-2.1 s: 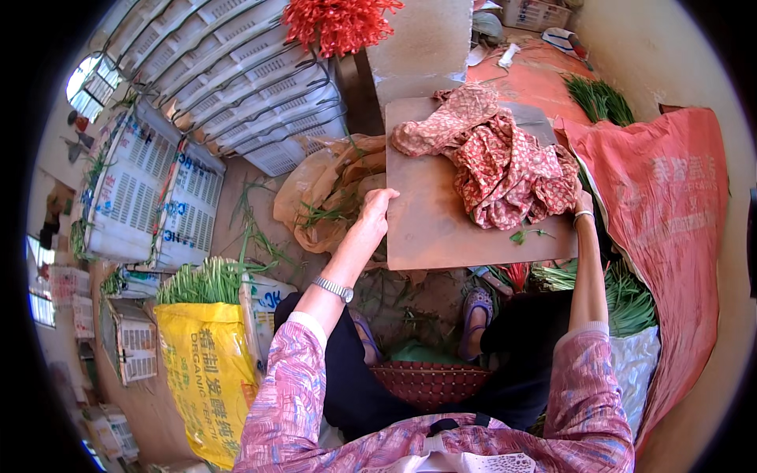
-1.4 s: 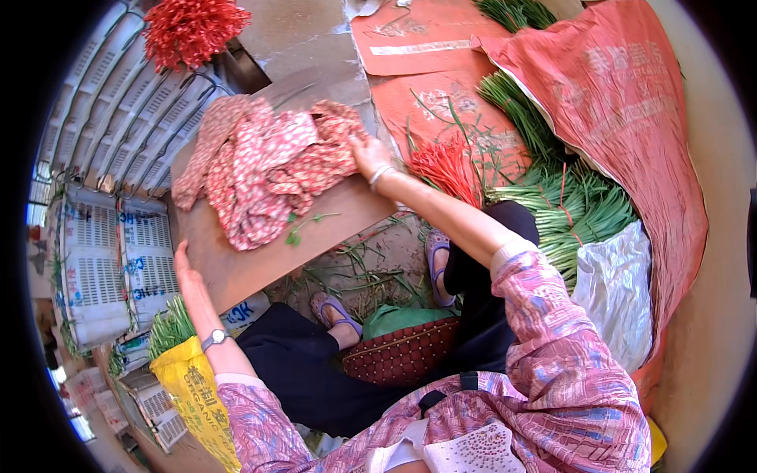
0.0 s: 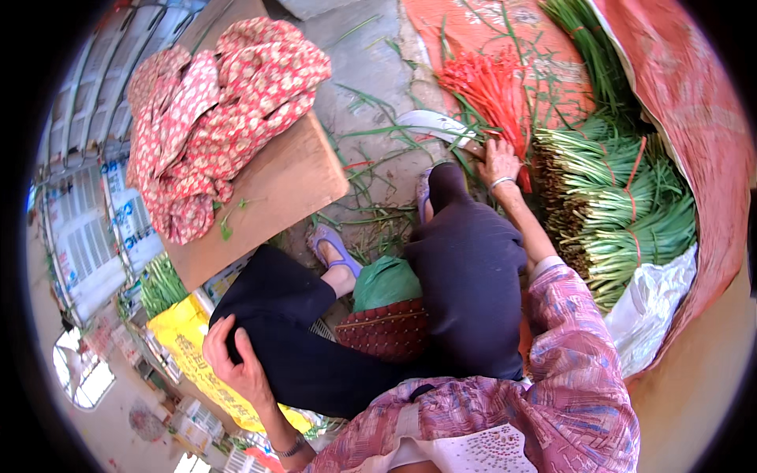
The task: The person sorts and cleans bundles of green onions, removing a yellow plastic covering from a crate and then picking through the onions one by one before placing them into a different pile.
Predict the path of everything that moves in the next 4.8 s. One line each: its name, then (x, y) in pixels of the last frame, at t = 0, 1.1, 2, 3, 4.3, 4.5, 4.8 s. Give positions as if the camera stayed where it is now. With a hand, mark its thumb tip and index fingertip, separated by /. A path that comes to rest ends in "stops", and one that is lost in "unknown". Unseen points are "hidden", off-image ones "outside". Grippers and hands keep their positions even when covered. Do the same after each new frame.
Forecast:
red floral cloth: (219, 118) (219, 118) (219, 118) (219, 118) (81, 173) (112, 170) (132, 307)
wooden-handled knife: (447, 129) (350, 104) (336, 103) hidden hidden hidden hidden
left hand: (238, 333)/(231, 322) (231, 338)/(229, 334) (382, 241)/(383, 233) (325, 138)/(320, 136) (111, 384)/(71, 340) unknown
right hand: (485, 161)/(491, 149) (362, 120)/(378, 116) (378, 101)/(382, 102) (492, 144)/(496, 144) unknown

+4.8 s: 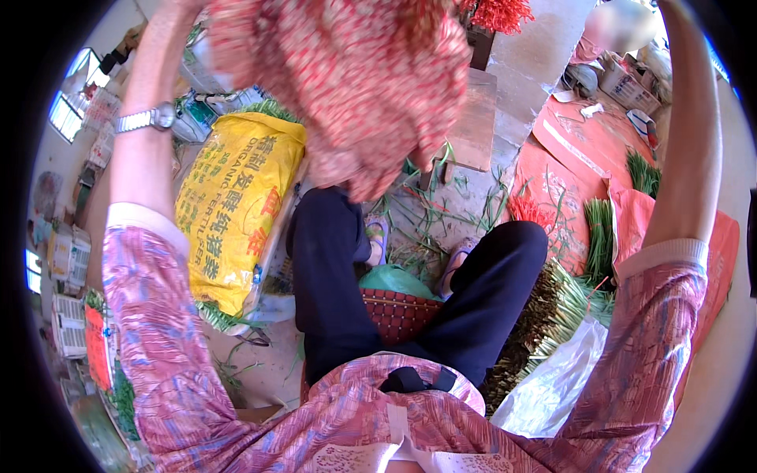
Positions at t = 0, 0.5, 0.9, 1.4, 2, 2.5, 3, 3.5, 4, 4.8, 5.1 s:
red floral cloth: (355, 83) (381, 67) (415, 97) (428, 113) (413, 98) (416, 96) (439, 148) (474, 142) (457, 120) (383, 265) (382, 263)
left hand: outside (169, 1)/outside (257, 51)/(257, 43) (420, 39)/(417, 31) outside outside (471, 23)/(473, 16) (474, 110)/(484, 101) (354, 80)/(341, 74) (241, 274)/(217, 281) (226, 288)/(207, 294)
right hand: outside outside outside outside (465, 60)/(447, 42) (498, 28)/(485, 23) (526, 43)/(501, 48) (559, 25)/(540, 22) (601, 67)/(592, 58) (396, 163)/(386, 164) (362, 171)/(354, 172)

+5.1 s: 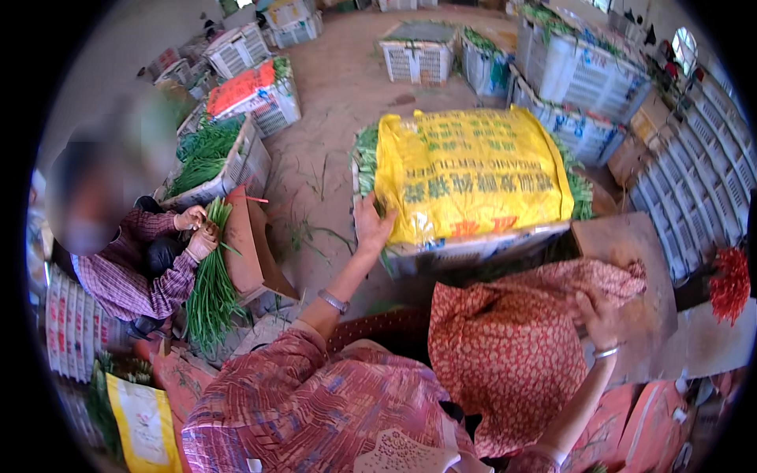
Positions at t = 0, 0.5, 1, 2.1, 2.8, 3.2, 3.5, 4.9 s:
red floral cloth: (509, 355) (507, 355) (508, 356) (501, 341) stops
left hand: (400, 214)/(382, 196) (397, 223)/(383, 212) (417, 201)/(419, 206) (415, 225)/(404, 220) (409, 225)/(401, 219) (404, 229)/(396, 219) (408, 228)/(400, 220) (400, 201)/(404, 204)
right hand: (583, 297)/(576, 289) (548, 293)/(542, 290) (512, 289)/(505, 287) (417, 263)/(421, 262) (560, 246)/(561, 238) (530, 241)/(539, 235) (498, 258)/(493, 258) (559, 203)/(556, 210)

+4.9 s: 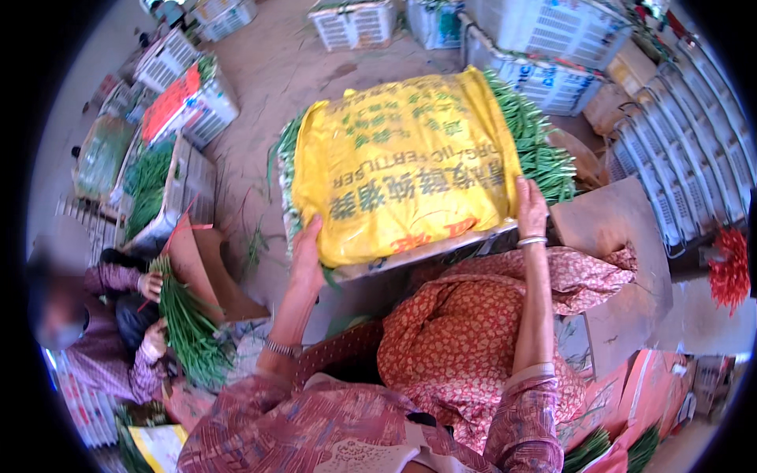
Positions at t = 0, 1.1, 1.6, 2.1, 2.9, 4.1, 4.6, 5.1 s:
yellow plastic sack: (405, 166) (404, 180) (402, 171) (409, 174) (398, 178) (388, 161) (351, 73) (386, 35)
left hand: (318, 217)/(327, 214) (307, 220)/(319, 204) (328, 204)/(318, 184) (327, 120)/(344, 117) (261, 108)/(297, 97) (247, 64)/(287, 65) (349, 108)/(365, 48) outside
right hand: (520, 180)/(518, 185) (513, 215)/(508, 204) (505, 186)/(497, 195) (497, 212)/(483, 206) (478, 242)/(478, 216) (454, 244)/(432, 236) unknown

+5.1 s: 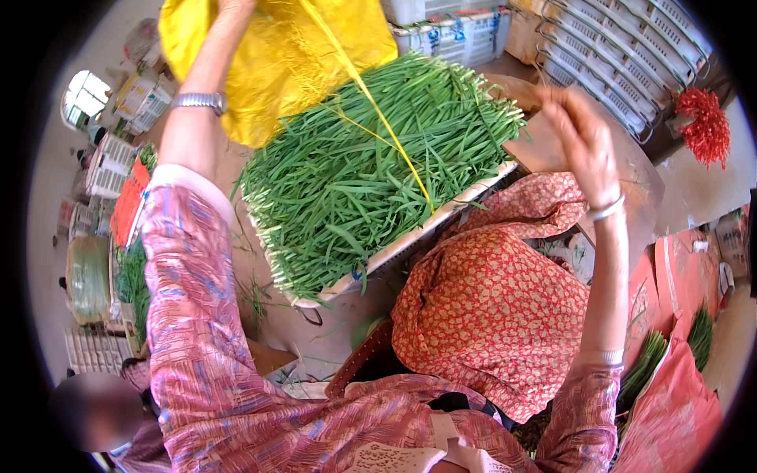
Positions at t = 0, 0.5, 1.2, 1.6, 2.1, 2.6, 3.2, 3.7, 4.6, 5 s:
red floral cloth: (491, 313) (491, 313) (492, 330) (480, 321) stops
yellow plastic sack: (284, 59) (291, 86) stops
left hand: outside (316, 116)/(304, 108) (381, 244)/(389, 215) (386, 224)/(397, 197) (372, 236)/(398, 204) (372, 238)/(398, 210) (373, 304)/(374, 288) (355, 324)/(361, 331) (346, 333)/(337, 334) (349, 316)/(342, 314)
right hand: (550, 107)/(543, 94) (546, 211)/(543, 205) (512, 256)/(511, 256) (489, 255)/(484, 246) (532, 354)/(531, 355) (508, 380)/(506, 382) (517, 389)/(515, 392) (522, 398)/(520, 402) (504, 383)/(502, 387) (501, 374)/(499, 378)

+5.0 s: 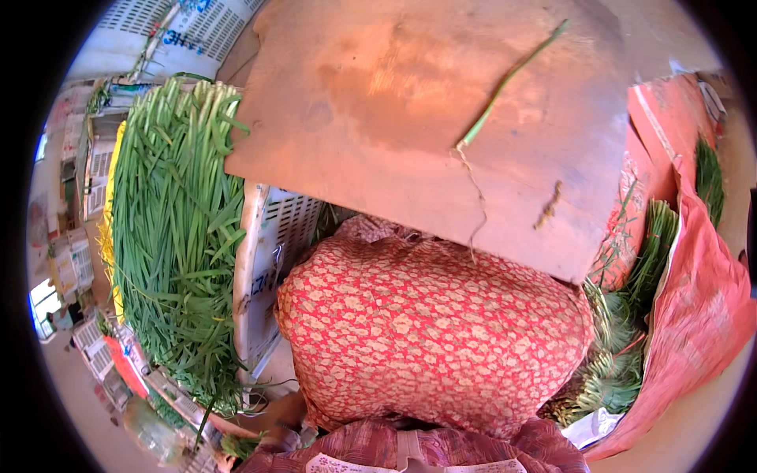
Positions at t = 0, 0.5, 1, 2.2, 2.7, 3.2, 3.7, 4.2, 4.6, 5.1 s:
bundle of red plastic ties: (588, 224) (588, 224) hidden (577, 212) (498, 217) (515, 207) stops
single green onion with root: (506, 80) (506, 80) (526, 60) hidden hidden hidden hidden hidden hidden hidden
left hand: (304, 379)/(301, 371) (319, 387)/(314, 371) (302, 427)/(304, 419) (279, 356)/(274, 339) (309, 321)/(304, 311) (337, 302)/(327, 291) (349, 304)/(343, 293) (316, 302)/(321, 294) (307, 348)/(302, 326) (288, 389)/(281, 374)
right hand: (498, 322)/(498, 325) (576, 292)/(571, 292) (518, 72)/(509, 53) (587, 220)/(602, 233) (538, 205)/(534, 199) (602, 191)/(612, 202) (578, 137)/(580, 129) (561, 164)/(569, 160) (449, 212)/(444, 201) (447, 161)/(454, 160)

